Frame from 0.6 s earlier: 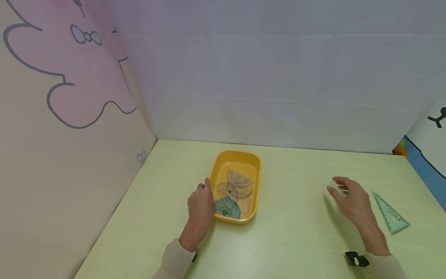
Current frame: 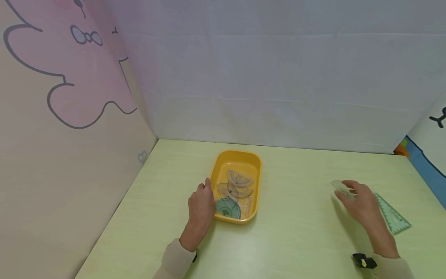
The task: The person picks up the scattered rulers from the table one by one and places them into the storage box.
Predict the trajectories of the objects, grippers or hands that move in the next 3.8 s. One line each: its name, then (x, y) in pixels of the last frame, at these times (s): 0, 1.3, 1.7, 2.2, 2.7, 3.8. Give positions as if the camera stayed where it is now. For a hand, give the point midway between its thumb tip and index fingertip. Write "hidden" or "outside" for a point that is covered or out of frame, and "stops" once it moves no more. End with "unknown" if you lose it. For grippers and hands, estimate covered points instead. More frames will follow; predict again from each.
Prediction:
right hand: (339, 186) (352, 189) stops

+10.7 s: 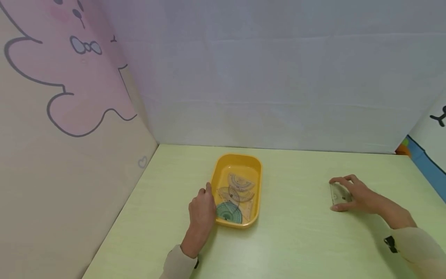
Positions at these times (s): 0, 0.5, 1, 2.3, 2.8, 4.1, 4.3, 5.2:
clear semicircular protractor: (340, 195) (341, 195) (343, 193) (339, 186) (333, 190) (307, 183) (303, 182) (287, 179)
right hand: (331, 195) (332, 195) (335, 192) (337, 183) (333, 180) (308, 175) (304, 174) (286, 172)

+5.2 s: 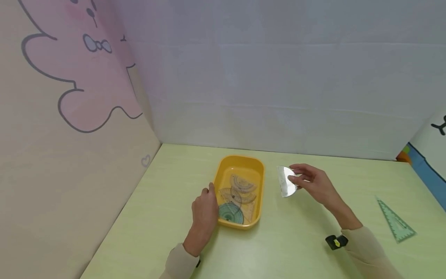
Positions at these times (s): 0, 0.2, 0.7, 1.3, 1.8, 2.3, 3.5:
clear semicircular protractor: (289, 181) (284, 180) (276, 176) (268, 173) (258, 172) (252, 175) (242, 180)
right hand: (289, 174) (285, 174) (277, 170) (268, 166) (259, 167) (251, 167) (240, 171)

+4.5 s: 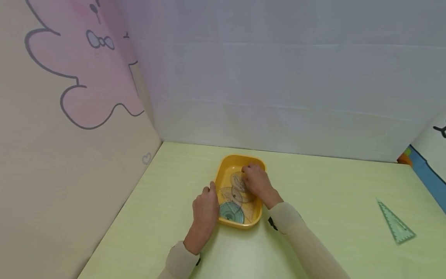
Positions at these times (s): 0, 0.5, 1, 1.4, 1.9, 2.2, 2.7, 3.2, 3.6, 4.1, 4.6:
right hand: (242, 174) (243, 172) (250, 168) (255, 170) (265, 174) (273, 176) (288, 183) (306, 188) (319, 192) (339, 200) (359, 207)

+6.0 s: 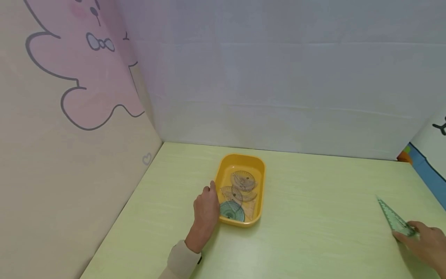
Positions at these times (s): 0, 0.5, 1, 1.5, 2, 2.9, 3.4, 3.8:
green triangular ruler: hidden hidden (391, 223) (386, 217) (376, 209) (352, 199) (340, 196) (330, 192)

